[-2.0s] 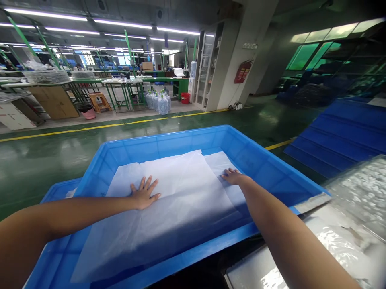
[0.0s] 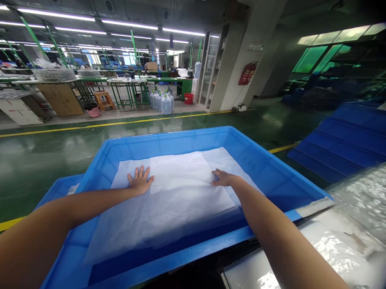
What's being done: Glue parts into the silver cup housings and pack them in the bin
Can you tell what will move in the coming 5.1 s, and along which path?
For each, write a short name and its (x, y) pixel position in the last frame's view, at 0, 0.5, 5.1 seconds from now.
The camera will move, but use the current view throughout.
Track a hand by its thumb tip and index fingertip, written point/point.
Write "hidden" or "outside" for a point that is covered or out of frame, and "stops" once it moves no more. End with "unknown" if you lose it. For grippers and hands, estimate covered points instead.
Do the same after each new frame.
large blue plastic bin: (180, 201) (180, 201) (127, 154)
large creased white paper sheet: (164, 201) (163, 200) (109, 140)
right hand: (212, 183)/(212, 173) (210, 183)/(213, 173) (271, 139)/(284, 138)

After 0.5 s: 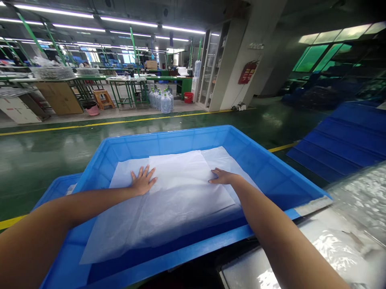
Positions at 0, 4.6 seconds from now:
large blue plastic bin: (179, 200) (127, 153)
large creased white paper sheet: (163, 198) (108, 139)
right hand: (210, 182)/(212, 171) (271, 138)/(284, 137)

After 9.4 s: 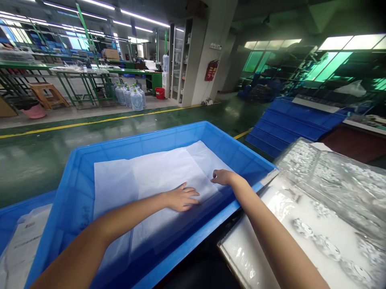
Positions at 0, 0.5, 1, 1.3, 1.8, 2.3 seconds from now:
left hand: (192, 208)/(201, 205) (196, 216)/(206, 206) (200, 220)/(211, 214) (181, 180)/(183, 169) (149, 170)/(147, 162) (150, 171)/(148, 164)

